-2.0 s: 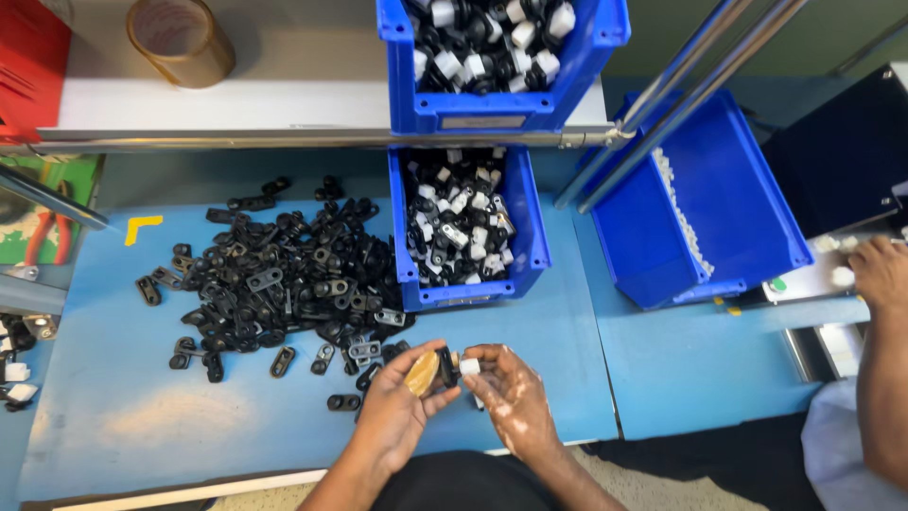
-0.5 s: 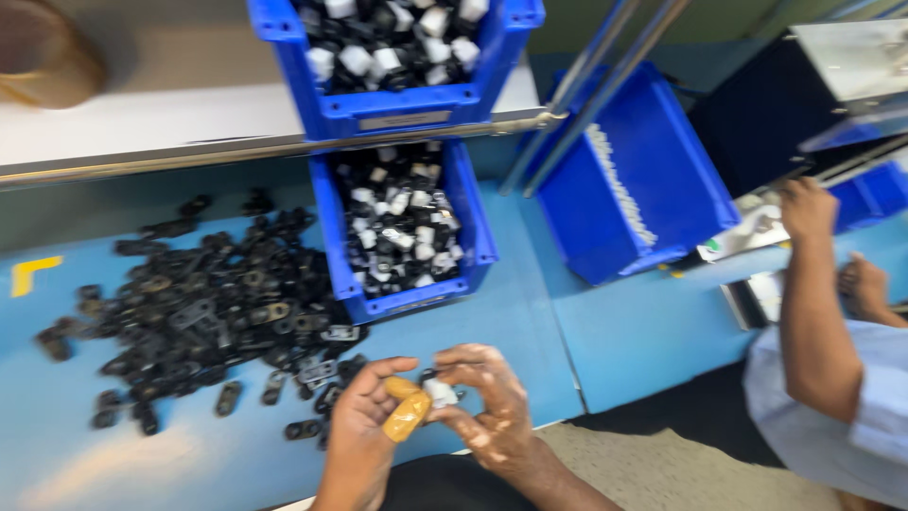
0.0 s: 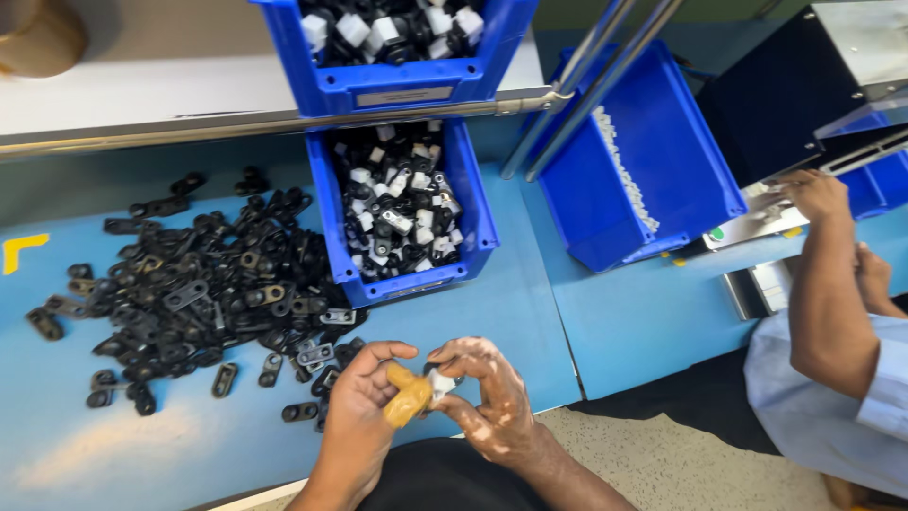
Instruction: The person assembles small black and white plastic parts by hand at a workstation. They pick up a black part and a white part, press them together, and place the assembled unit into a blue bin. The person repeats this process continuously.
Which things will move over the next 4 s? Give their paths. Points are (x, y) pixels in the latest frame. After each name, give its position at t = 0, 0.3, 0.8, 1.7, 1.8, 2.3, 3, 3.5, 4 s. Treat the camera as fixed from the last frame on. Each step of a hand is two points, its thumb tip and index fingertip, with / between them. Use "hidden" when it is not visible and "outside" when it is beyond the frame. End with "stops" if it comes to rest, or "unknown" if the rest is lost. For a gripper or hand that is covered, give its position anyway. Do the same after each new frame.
black oval plastic part: (433, 373) (423, 389) (407, 394) (468, 385) (470, 387) (452, 391) hidden hidden hidden
small white plastic part: (441, 385) (440, 392) (435, 390) (457, 421) (462, 421) (460, 422) hidden hidden hidden
black oval plastic part: hidden hidden hidden hidden hidden hidden (398, 346) (419, 373) (412, 314)
small white plastic part: hidden hidden hidden hidden hidden hidden (458, 360) (434, 365) (478, 319)
left hand: (424, 399)/(415, 359) (422, 405)/(411, 372) (380, 409)/(381, 376) (457, 385)/(452, 366) (446, 386)/(453, 366) (431, 402)/(425, 367) (392, 370)/(387, 334) (413, 390)/(416, 367) (411, 387)/(407, 365)
right hand: (431, 403)/(447, 372) (429, 409)/(433, 380) (416, 402)/(437, 377) (429, 443)/(469, 394) (436, 451)/(480, 397) (440, 463)/(463, 396) (457, 366)/(454, 349) (435, 374)/(434, 352) (478, 329)/(479, 305)

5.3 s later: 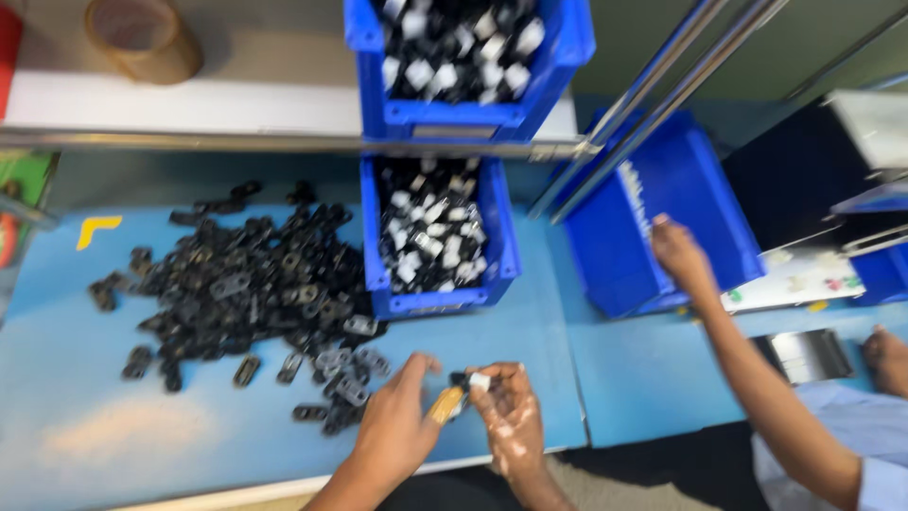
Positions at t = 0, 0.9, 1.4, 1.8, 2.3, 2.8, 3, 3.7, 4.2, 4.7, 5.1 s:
black oval plastic part: (458, 383) (435, 394) (440, 363) (436, 385) (437, 386) (430, 361) (443, 373) (469, 436) hidden hidden hidden
small white plastic part: (480, 382) (447, 396) (452, 374) (453, 380) (459, 392) (455, 379) (444, 403) (495, 458) hidden hidden hidden
black oval plastic part: hidden hidden hidden hidden hidden hidden hidden hidden (370, 381) (414, 393) (420, 404)
left hand: (436, 405)/(434, 370) (433, 397)/(448, 393) (425, 381)/(430, 345) (413, 399)/(423, 367) (422, 399)/(418, 369) (411, 399)/(409, 368) (430, 381)/(426, 362) (398, 382)/(412, 353) (370, 392)/(376, 362) (411, 417)/(419, 364) (408, 392)/(425, 381)
right hand: (474, 384)/(484, 370) (454, 405)/(451, 394) (447, 394)/(455, 362) (445, 392)/(464, 368) (432, 403)/(449, 378) (441, 390)/(447, 369) (432, 417)/(448, 385) (497, 498)/(489, 444) (453, 420)/(447, 402) (435, 400)/(439, 381) (436, 408)/(436, 388)

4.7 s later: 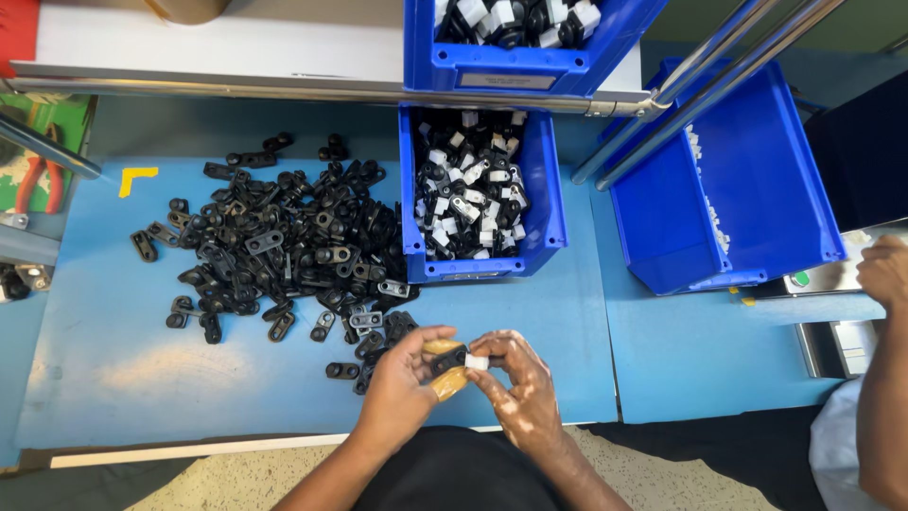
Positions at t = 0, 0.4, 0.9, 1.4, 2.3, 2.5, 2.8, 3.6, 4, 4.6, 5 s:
black oval plastic part: (447, 362) (452, 373) (456, 386) (470, 356) (492, 363) (488, 370) (495, 364) (504, 361) (509, 340) hidden hidden
small white plastic part: (477, 362) (474, 369) (476, 367) (479, 366) (504, 371) (517, 381) (524, 383) (485, 388) (527, 342) hidden hidden
black oval plastic part: hidden hidden hidden hidden hidden hidden hidden hidden hidden (414, 337) (430, 352)
small white plastic part: hidden hidden hidden hidden hidden hidden hidden hidden hidden (481, 362) (500, 346)
left hand: (443, 385)/(453, 333) (440, 360)/(457, 350) (449, 375)/(462, 374) (449, 382)/(462, 340) (472, 370)/(456, 346) (464, 372)/(457, 348) (480, 384)/(458, 349) (477, 369)/(471, 343) (411, 336)/(414, 312) (423, 349)/(437, 316) (422, 344)/(441, 330)
right hand: (469, 371)/(474, 352) (470, 379)/(471, 359) (479, 385)/(471, 377) (476, 386)/(485, 350) (486, 384)/(503, 355) (491, 384)/(503, 366) (497, 377)/(504, 370) (477, 397)/(501, 377) (523, 392)/(526, 310) (480, 371)/(478, 358) (492, 357)/(495, 333)

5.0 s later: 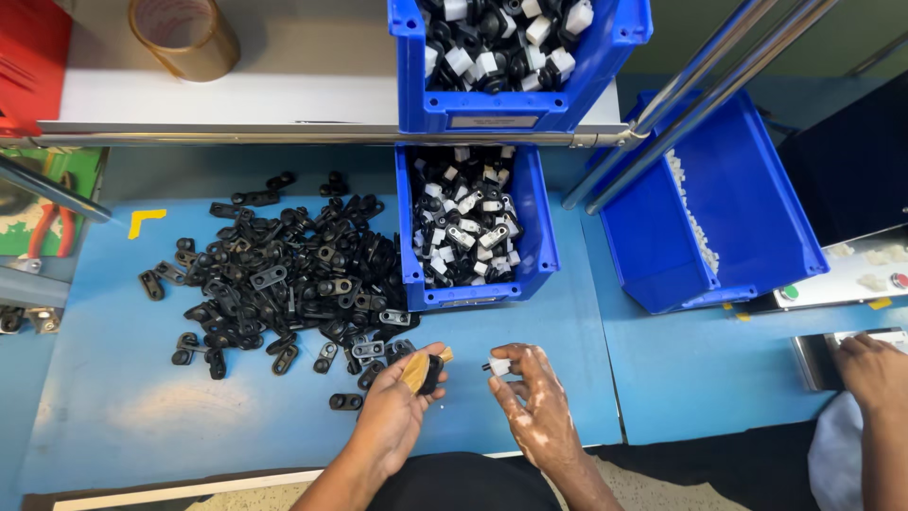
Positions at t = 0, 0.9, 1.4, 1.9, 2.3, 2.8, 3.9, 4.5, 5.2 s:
black oval plastic part: (430, 373) (481, 402) (512, 403) (473, 390) (464, 393) (467, 378) (467, 412) hidden hidden
small white plastic part: (499, 366) (507, 394) (514, 386) (484, 381) (486, 388) (496, 392) (472, 437) hidden hidden
blue plastic bin: (472, 227) (472, 227) (472, 227) (472, 227) (472, 227) (472, 227) (472, 227) (472, 227) (539, 259)
heap of black and white assemblies: (464, 220) (464, 220) (464, 220) (464, 220) (464, 220) (464, 220) (464, 220) (464, 220) (545, 258)
left hand: (422, 366)/(441, 351) (474, 405)/(486, 390) (496, 415)/(498, 389) (445, 402)/(458, 368) (439, 387)/(440, 366) (447, 398)/(437, 375) (441, 394)/(449, 376) (333, 385)/(342, 369) (333, 426)/(336, 409)
right hand: (492, 378)/(494, 353) (511, 405)/(508, 382) (515, 401)/(512, 372) (479, 396)/(491, 365) (470, 403)/(497, 369) (459, 401)/(473, 388) (444, 469)/(487, 419) (467, 337)/(487, 302) (598, 339)/(575, 316)

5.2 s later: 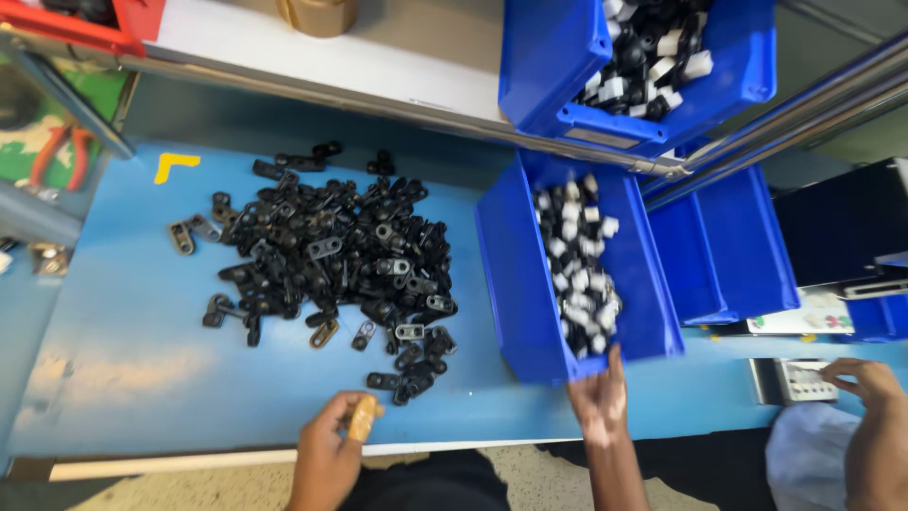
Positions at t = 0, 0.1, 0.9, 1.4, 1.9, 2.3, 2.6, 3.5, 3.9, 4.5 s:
blue plastic bin: (579, 267) (597, 325) (575, 470) (364, 507) outside (99, 326) outside outside outside outside
heap of black and white assemblies: (579, 267) (600, 323) (574, 472) outside (86, 376) outside outside outside stops
left hand: (368, 413)/(372, 396) (397, 444)/(415, 422) (491, 446)/(495, 425) outside outside outside outside outside outside outside
right hand: (619, 345)/(593, 323) (638, 410)/(604, 389) (628, 466)/(601, 443) (545, 491)/(512, 429) outside (56, 467)/(140, 358) outside outside outside outside

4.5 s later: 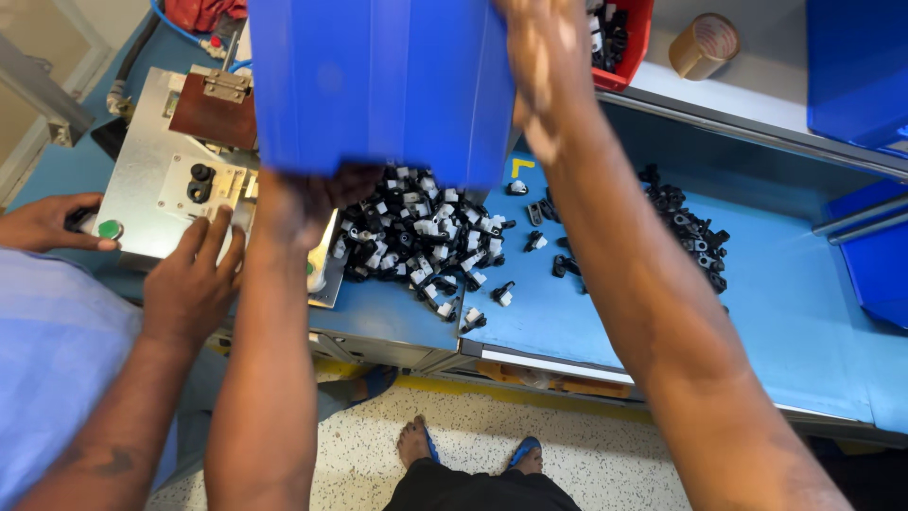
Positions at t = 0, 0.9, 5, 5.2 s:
blue plastic bin: (383, 82) (715, 393) (841, 243) (841, 243)
heap of black and white assemblies: (421, 238) (421, 238) (473, 243) (468, 246)
left hand: (289, 131)/(347, 139) (574, 273)/(584, 250) (512, 309)/(478, 297) (585, 279)/(556, 258)
right hand: (502, 17)/outside outside/(869, 510) unknown

